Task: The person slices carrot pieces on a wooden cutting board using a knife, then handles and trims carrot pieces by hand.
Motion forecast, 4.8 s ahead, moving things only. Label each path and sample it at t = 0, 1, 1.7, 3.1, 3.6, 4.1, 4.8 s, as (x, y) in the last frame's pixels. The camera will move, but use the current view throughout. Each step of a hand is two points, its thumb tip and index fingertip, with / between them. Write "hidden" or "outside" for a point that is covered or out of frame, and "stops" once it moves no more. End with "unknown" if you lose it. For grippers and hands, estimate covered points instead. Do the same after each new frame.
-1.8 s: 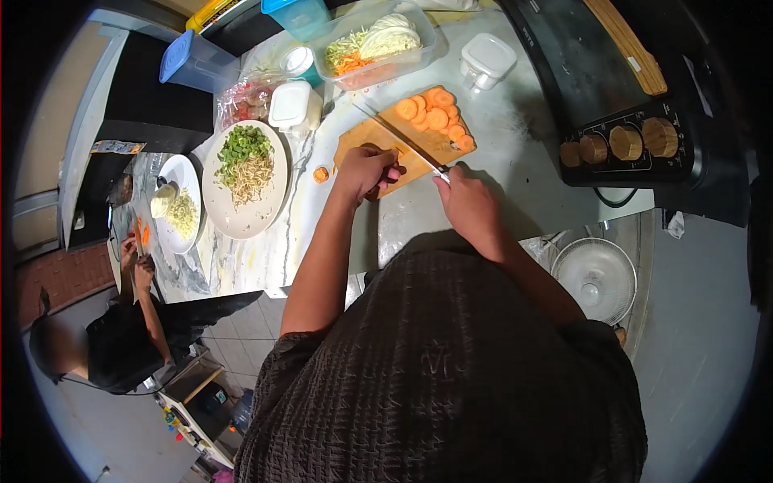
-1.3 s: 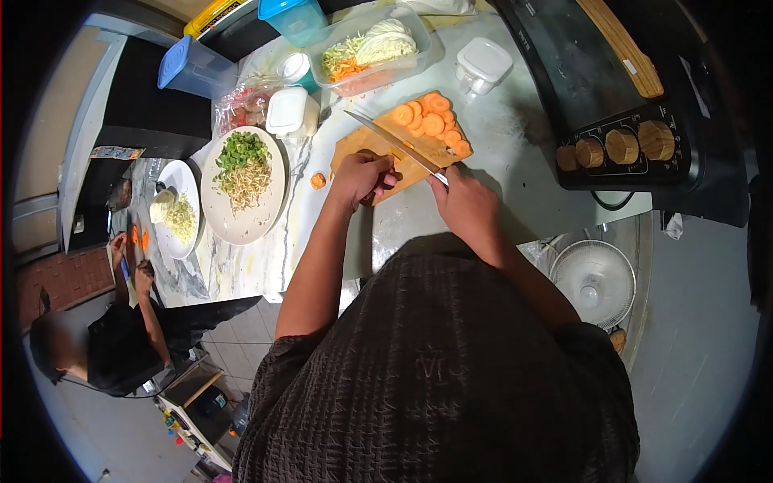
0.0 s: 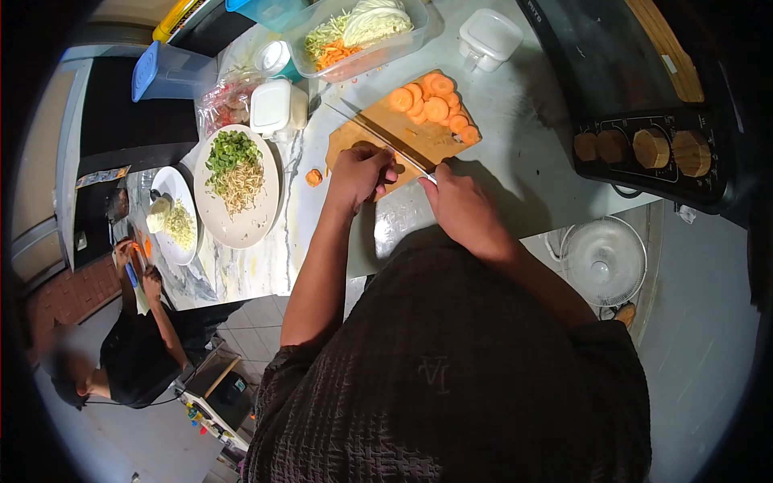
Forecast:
kitchen knife: (391, 145) (398, 141) (394, 144) (405, 138) (406, 139) (398, 147) (396, 151)

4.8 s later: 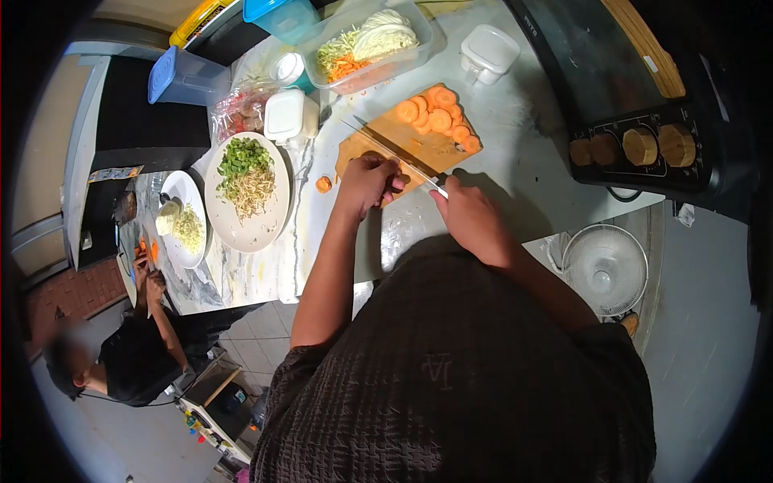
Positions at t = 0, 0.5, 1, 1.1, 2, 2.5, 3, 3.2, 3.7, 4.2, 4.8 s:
small carrot piece: (403, 179) (403, 178) (404, 177) (404, 178) (404, 177) (405, 177) hidden hidden hidden (397, 160) (401, 163)

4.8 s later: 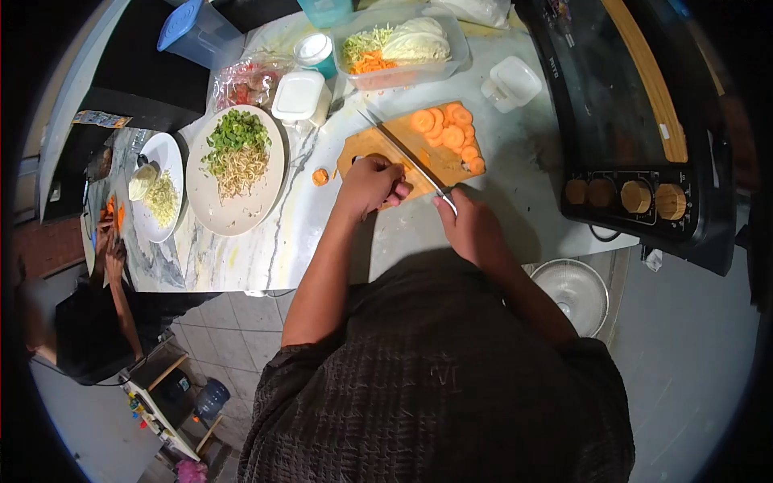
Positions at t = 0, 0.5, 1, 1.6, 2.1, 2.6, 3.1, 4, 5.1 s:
small carrot piece: (407, 170) (408, 185) (407, 185) (408, 186) (408, 186) (407, 186) (406, 184) (403, 168) (403, 168)
left hand: (400, 170)/(400, 183) (400, 170)/(400, 183) (401, 169)/(401, 184) (400, 170)/(402, 180) (400, 170)/(401, 180) (401, 167)/(402, 182) (400, 171)/(401, 183) (373, 153)/(379, 177) (366, 189)/(359, 187)

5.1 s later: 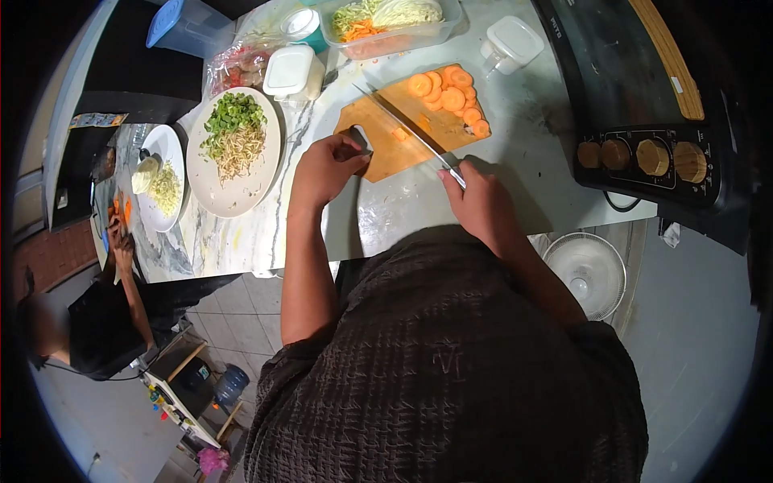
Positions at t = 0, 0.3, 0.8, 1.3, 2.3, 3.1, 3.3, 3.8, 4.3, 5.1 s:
small carrot piece: (400, 133) (400, 133) (400, 133) (400, 133) (401, 147) (402, 148) (403, 142) (404, 136) (402, 141) (400, 148)
thin carrot scrap: hidden hidden (339, 132) (317, 151) hidden hidden hidden hidden hidden hidden
left hand: (365, 158)/(357, 157) (359, 153)/(356, 153) (329, 130)/(333, 137) (332, 148)/(322, 152) (401, 134)/(397, 148) stops

